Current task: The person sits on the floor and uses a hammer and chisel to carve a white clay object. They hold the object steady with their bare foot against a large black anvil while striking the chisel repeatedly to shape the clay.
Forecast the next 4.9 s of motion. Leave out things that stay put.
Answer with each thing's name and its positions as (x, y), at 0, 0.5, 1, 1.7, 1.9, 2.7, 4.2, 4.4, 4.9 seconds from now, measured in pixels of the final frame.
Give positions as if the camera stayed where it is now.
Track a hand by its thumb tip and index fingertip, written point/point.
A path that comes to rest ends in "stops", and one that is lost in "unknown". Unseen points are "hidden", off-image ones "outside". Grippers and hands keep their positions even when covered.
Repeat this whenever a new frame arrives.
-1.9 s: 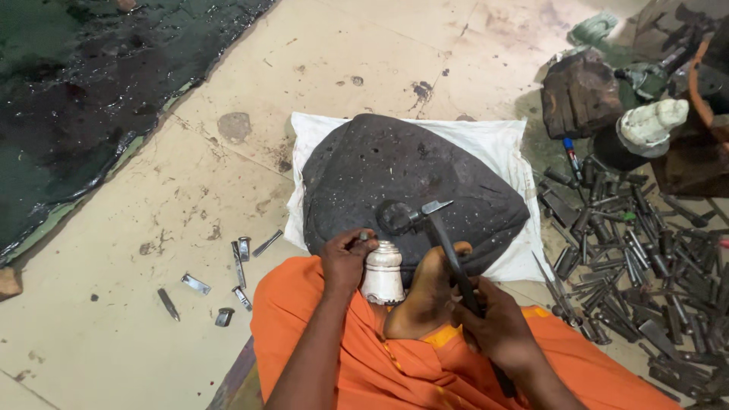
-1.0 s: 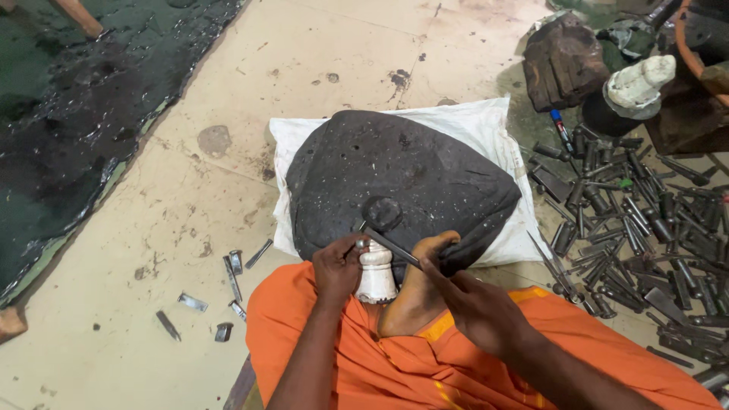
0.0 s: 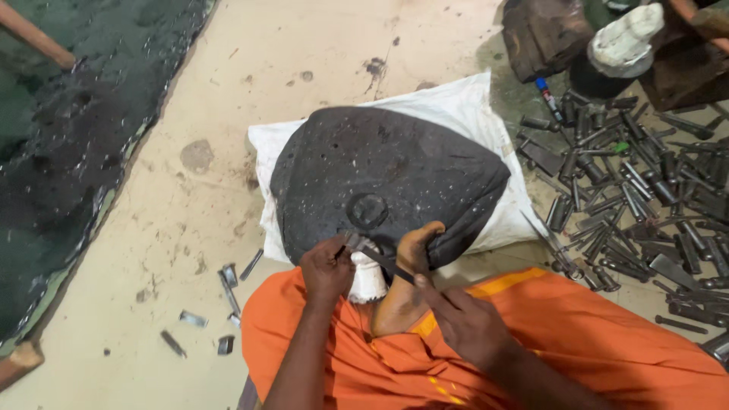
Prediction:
small hammer with dark handle: (410, 278) (412, 287) (420, 291) (430, 290) (431, 286) (392, 264) (481, 286) (465, 286) (423, 291)
short steel chisel with flared head: (345, 247) (348, 249) (356, 246) (366, 242) (370, 242) hidden (354, 242) (354, 246) (360, 247)
left hand: (346, 247)/(348, 235) (351, 248)/(351, 236) (351, 249)/(358, 237) (355, 248)/(365, 236) (358, 246)/(369, 236) (334, 270)/(334, 270) (354, 247)/(356, 237) (353, 250)/(360, 239) (364, 247)/(366, 241)
right hand: (439, 312)/(427, 275) (434, 322)/(430, 304) (437, 324)/(435, 306) (439, 320)/(442, 290) (441, 320)/(442, 287) (383, 283)/(391, 268) (472, 315)/(471, 311) (462, 313)/(461, 305) (445, 329)/(437, 302)

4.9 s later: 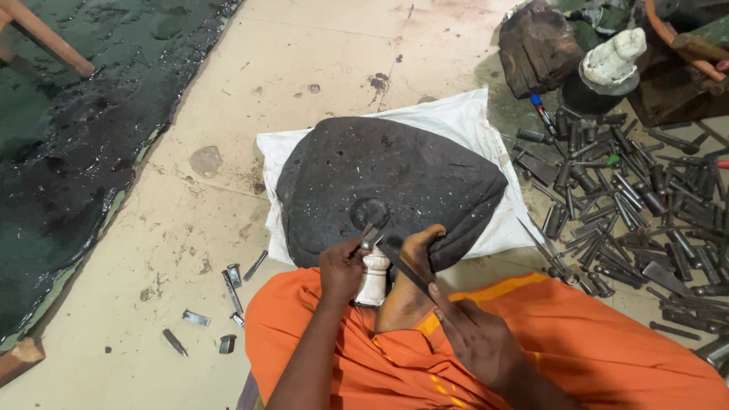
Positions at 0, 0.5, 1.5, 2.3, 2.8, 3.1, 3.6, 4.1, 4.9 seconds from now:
small hammer with dark handle: (424, 287) (433, 290) (445, 302) (460, 297) (456, 293) (459, 295) (475, 294) (474, 283) (469, 290)
white carved bell-shaped object: (372, 278) (372, 278) (372, 278) (372, 278) (372, 278) (374, 269) (369, 275) (427, 368) outside
short steel chisel with flared head: (363, 247) (372, 250) (386, 250) (318, 237) (325, 249) hidden hidden hidden hidden
left hand: (367, 248)/(369, 242) (370, 250)/(370, 241) (375, 254)/(385, 241) (331, 238)/(325, 232) (331, 243)/(330, 244) (389, 258)/(356, 251) (381, 274)/(369, 250) (398, 406)/(445, 317) outside
right hand: (445, 324)/(437, 297) (447, 325)/(444, 301) (445, 329)/(448, 308) (455, 321)/(462, 295) (454, 320)/(460, 292) (454, 321)/(460, 291) (470, 313)/(476, 286) (474, 274)/(473, 262) (452, 397)/(440, 336)

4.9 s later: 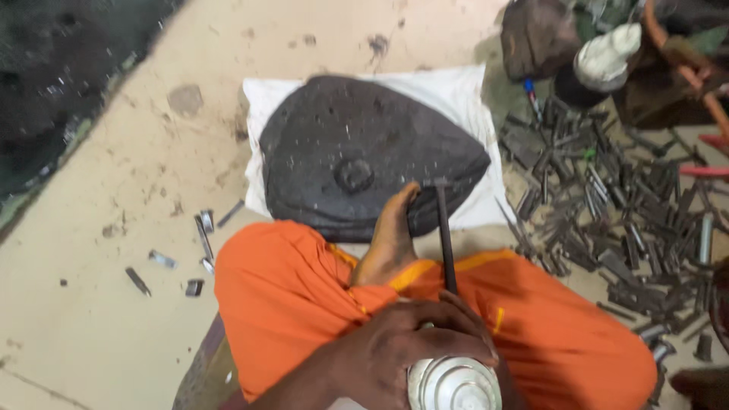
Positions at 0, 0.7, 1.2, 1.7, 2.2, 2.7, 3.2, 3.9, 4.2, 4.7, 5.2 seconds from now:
white carved bell-shaped object: (453, 387) (437, 377) (449, 409) (439, 401) (425, 354) (418, 342) (411, 341) (401, 317) (431, 298) (425, 325) (389, 303)
short steel chisel with flared head: hidden (412, 319) (420, 357) (409, 345) hidden hidden hidden hidden hidden hidden hidden
left hand: outside/(479, 361) outside/(462, 349) outside/(483, 381) outside/(464, 364) (436, 400)/(445, 316) (429, 370)/(432, 295) (418, 347)/(422, 298) (406, 305)/(400, 277) (400, 284)/(403, 256) (400, 355)/(410, 269) (377, 339)/(368, 264)
right hand: (417, 340)/(412, 287) (410, 372)/(408, 314) (417, 375)/(403, 318) (406, 397)/(399, 320) (414, 402)/(400, 317) (424, 394)/(407, 327) (423, 370)/(411, 319) (410, 378)/(417, 293) (444, 333)/(428, 277) (464, 348)/(423, 300) (409, 299)/(393, 262)

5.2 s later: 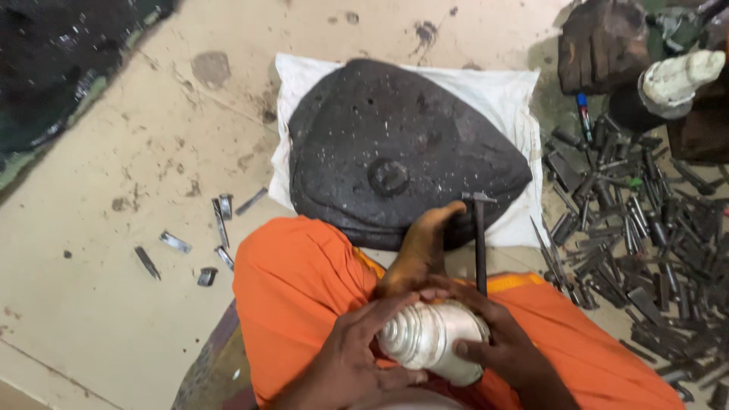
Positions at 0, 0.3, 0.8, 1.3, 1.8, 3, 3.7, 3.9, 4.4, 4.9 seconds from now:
white carved bell-shaped object: (433, 339) (426, 340) (376, 251) (384, 218) stops
left hand: (422, 384)/(415, 295) (424, 391)/(419, 301) (396, 267)/(359, 227) (410, 234)/(369, 198) (317, 231)/(315, 217) (351, 259)/(334, 213) (446, 305)/(443, 263) (440, 292)/(439, 258) (459, 286)/(459, 249) (491, 328)/(514, 297)
right hand: (459, 343)/(434, 289) (448, 340)/(427, 290) (440, 285)/(443, 254) (446, 297)/(438, 280) (494, 282)/(496, 266) (483, 276)/(508, 254) (623, 281)/(622, 262) (611, 281)/(620, 274) (675, 283)/(679, 302) (506, 315)/(506, 308)

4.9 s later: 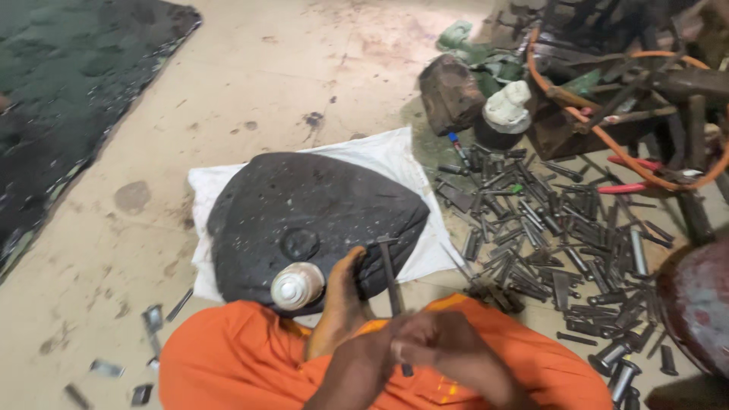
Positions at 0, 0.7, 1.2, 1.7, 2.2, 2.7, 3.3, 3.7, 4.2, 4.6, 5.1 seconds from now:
small hammer with dark handle: (395, 305) (383, 309) (382, 308) (385, 304) (380, 307) (374, 299) (393, 298) (411, 286) (405, 251) (351, 202) (284, 144)
white carved bell-shaped object: (297, 286) (298, 278) (308, 268) (294, 260) (295, 254) (289, 237) (285, 230) stops
flat steel chisel: hidden hidden (269, 267) (264, 275) (263, 269) (261, 262) (224, 250) (223, 227) (240, 218) (268, 210) (271, 208)
left hand: (395, 355)/(409, 319) (298, 282)/(300, 261) (301, 281)/(291, 236) (296, 267)/(269, 240) (292, 274)/(262, 231) (278, 247)/(257, 220) (224, 224)/(234, 224) (225, 217)/(228, 217) (244, 213)/(243, 207) (274, 209)/(276, 204) (273, 212)/(275, 207)
right hand: (415, 338)/(419, 332) (372, 321)/(386, 285) (368, 320)/(372, 290) (360, 308)/(370, 289) (358, 314)/(364, 298) (353, 304)/(356, 295) (374, 276)/(373, 275) (403, 284)/(399, 282) (392, 261)/(402, 240) (339, 221)/(348, 197) (291, 175)/(274, 141)

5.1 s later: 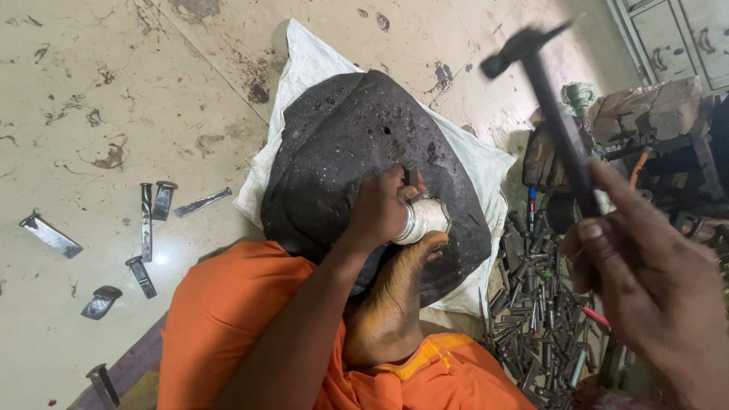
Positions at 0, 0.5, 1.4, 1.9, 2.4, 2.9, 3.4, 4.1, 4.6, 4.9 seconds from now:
small hammer with dark handle: (579, 177) (584, 196) (594, 229) (554, 249) (521, 266) (697, 397) (506, 288) (542, 313) (534, 230) (615, 140)
flat steel chisel: (411, 179) (416, 183) (422, 192) (425, 195) (429, 200) (430, 207) (431, 218) (424, 199) (400, 172) (410, 179)
left hand: (413, 187)/(418, 181) (414, 188)/(419, 185) (419, 199)/(424, 190) (424, 207)/(427, 199) (423, 208)/(431, 197) (424, 215)/(428, 205) (428, 227)/(436, 209) (422, 218)/(417, 203) (408, 181)/(409, 172) (413, 188)/(414, 181)
right hand: (585, 234)/(589, 173) (596, 239)/(595, 190) (590, 298)/(605, 245) (549, 328)/(561, 282) (530, 338)/(542, 287) (539, 362)/(558, 328) (522, 349)/(539, 318) (522, 351)/(549, 326) (540, 258)/(548, 212) (590, 223)/(582, 230)

